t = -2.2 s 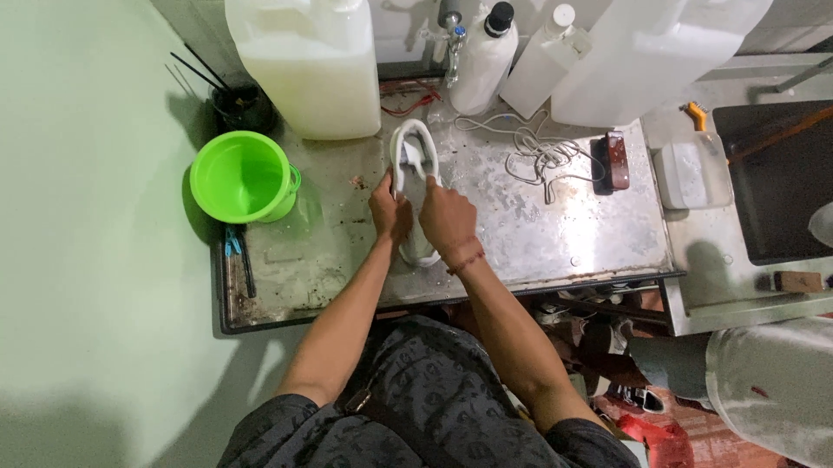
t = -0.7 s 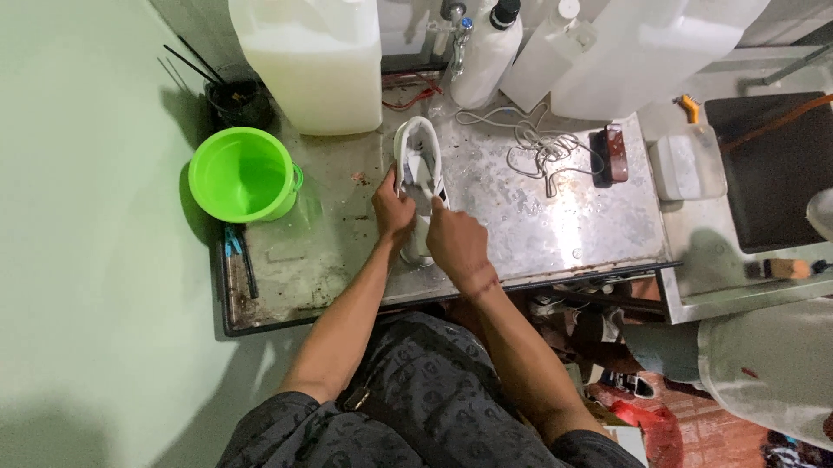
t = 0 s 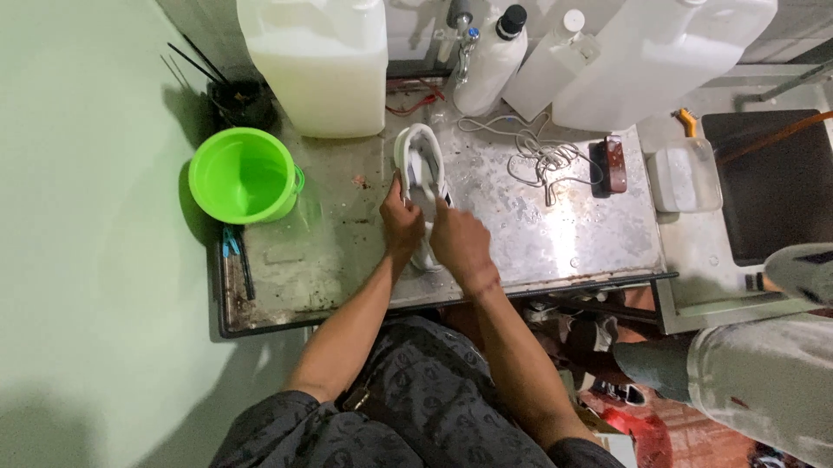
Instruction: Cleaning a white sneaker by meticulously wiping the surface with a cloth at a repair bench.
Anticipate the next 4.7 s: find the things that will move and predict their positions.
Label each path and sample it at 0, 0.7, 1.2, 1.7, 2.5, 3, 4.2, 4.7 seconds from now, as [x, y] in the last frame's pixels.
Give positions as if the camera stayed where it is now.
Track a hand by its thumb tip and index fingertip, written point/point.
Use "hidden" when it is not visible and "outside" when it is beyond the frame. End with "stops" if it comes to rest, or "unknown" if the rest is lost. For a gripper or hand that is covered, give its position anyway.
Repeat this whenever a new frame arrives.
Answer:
white plastic scrub brush: [428, 191] [419, 178] [425, 188] [412, 171] [416, 176] [434, 175] [423, 168] [424, 181]
left hand: [411, 206]/[398, 168] [411, 203]/[397, 168] [407, 198]/[397, 166] [403, 187]/[401, 176] [403, 184]/[408, 177] [401, 202]/[408, 183] [426, 187]/[418, 182] [399, 189]/[406, 162]
right hand: [437, 223]/[436, 208] [421, 212]/[422, 195] [427, 223]/[428, 205] [416, 213]/[417, 197] [418, 201]/[418, 186] [450, 200]/[442, 188] [432, 202]/[432, 188] [432, 211]/[432, 199]

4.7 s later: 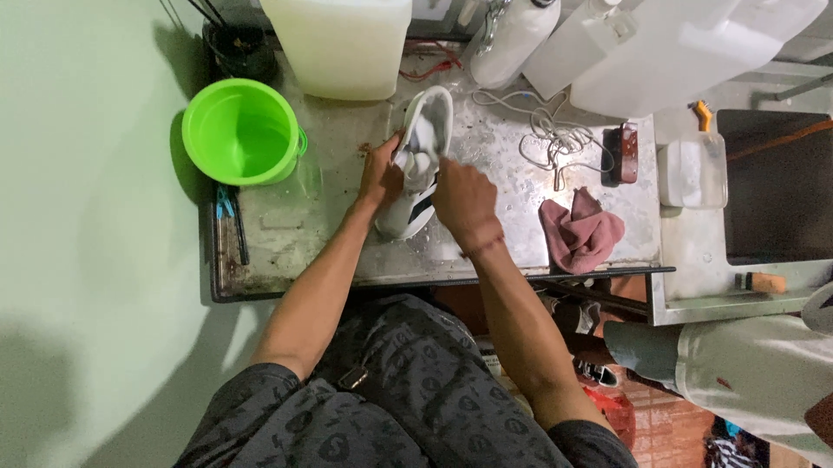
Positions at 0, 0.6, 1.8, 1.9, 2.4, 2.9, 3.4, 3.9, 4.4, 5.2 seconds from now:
left hand: [407, 163]/[416, 134] [408, 154]/[409, 141] [412, 180]/[411, 138] [412, 181]/[408, 135] [412, 179]/[423, 157] [407, 172]/[402, 128] [410, 169]/[404, 127] [422, 155]/[416, 137] [414, 171]/[410, 132] [412, 167]/[405, 133]

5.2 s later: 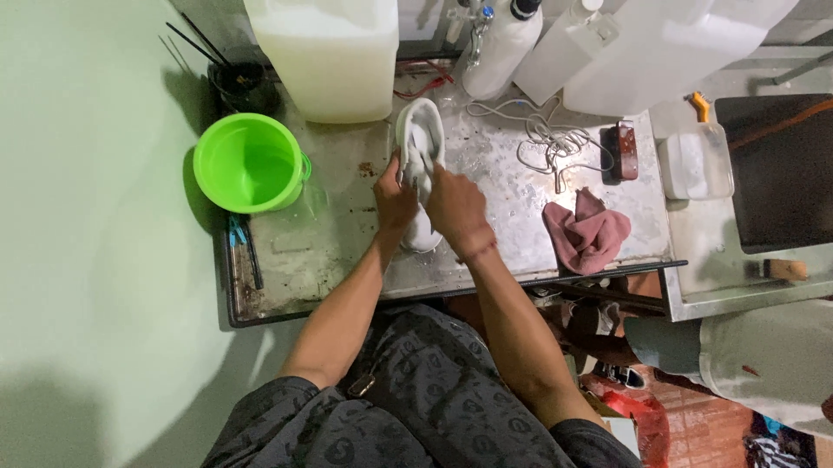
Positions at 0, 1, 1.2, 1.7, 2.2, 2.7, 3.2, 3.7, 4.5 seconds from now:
white plastic scrub brush: [427, 161] [430, 175] [426, 156] [423, 154] [430, 167] [452, 196] [452, 195] [434, 151] [458, 153]
left hand: [410, 181]/[401, 149] [406, 181]/[399, 144] [406, 179]/[396, 149] [410, 185]/[397, 144] [399, 176]/[399, 158] [402, 177]/[419, 118] [399, 175]/[410, 122] [407, 175]/[409, 134] [415, 178]/[420, 149]
right hand: [436, 191]/[432, 183] [435, 195]/[433, 179] [432, 190]/[430, 171] [432, 191]/[431, 174] [436, 192]/[434, 174] [468, 215]/[462, 198] [464, 219]/[461, 200] [441, 176]/[445, 170] [471, 169]/[466, 149]

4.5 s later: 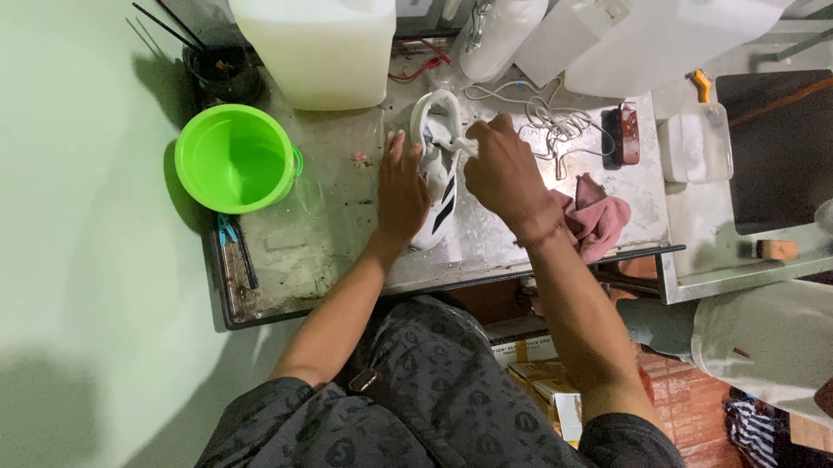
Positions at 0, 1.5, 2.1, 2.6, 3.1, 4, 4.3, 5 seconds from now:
white plastic scrub brush: [462, 146] [458, 173] [449, 176] [450, 171] [453, 170] [450, 164] [449, 164] [448, 180]
left hand: [415, 170]/[420, 140] [452, 227]/[418, 177] [452, 223]/[416, 175] [454, 222]/[415, 169] stops
right hand: [476, 162]/[470, 141] [443, 164]/[446, 160] [438, 168]/[437, 163] [442, 163]/[442, 156] [442, 161]/[443, 153] [436, 163]/[436, 160] [434, 163]/[435, 158] [434, 171]/[434, 163]

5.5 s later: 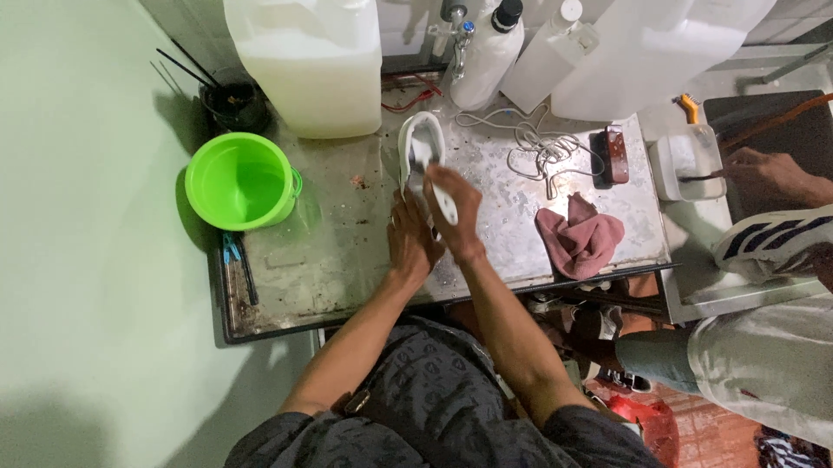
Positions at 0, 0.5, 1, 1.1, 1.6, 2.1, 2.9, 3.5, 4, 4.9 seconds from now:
left hand: [442, 238]/[405, 187] [446, 235]/[413, 190] [438, 214]/[410, 165] [438, 210]/[409, 170] [423, 197]/[412, 195] [422, 189]/[421, 195] [403, 204]/[397, 216] [410, 231]/[414, 220] [439, 267]/[432, 253] [428, 249]/[433, 220]
right hand: [422, 183]/[422, 177] [426, 165]/[425, 158] [433, 171]/[431, 161] [433, 170]/[431, 161] [431, 170]/[430, 160] [429, 174]/[431, 165] [427, 173]/[426, 168] [425, 177]/[425, 172] [427, 166]/[428, 160] [420, 170]/[420, 163]

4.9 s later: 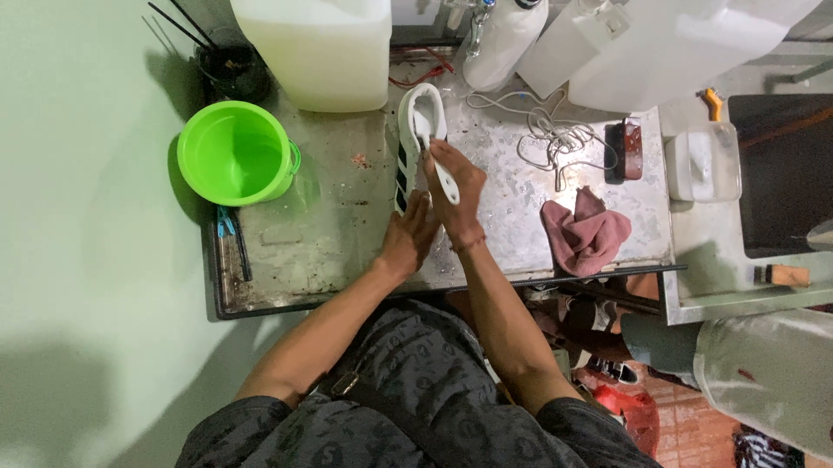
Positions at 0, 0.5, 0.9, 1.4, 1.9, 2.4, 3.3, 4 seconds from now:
white plastic scrub brush: [436, 164] [440, 173] [433, 182] [433, 157] [430, 199] [430, 168] [431, 201] [426, 161]
left hand: [429, 238]/[435, 208] [430, 239]/[424, 183] [429, 235]/[429, 195] [423, 227]/[428, 197] [428, 222]/[425, 195] [434, 213]/[428, 196] [429, 223]/[424, 192] [430, 228]/[422, 204]
right hand: [425, 157]/[426, 150] [429, 167]/[432, 158] [426, 172]/[427, 161] [422, 161]/[422, 149] [420, 193]/[421, 178] [421, 167]/[420, 157] [421, 190]/[418, 181] [413, 158]/[414, 150]

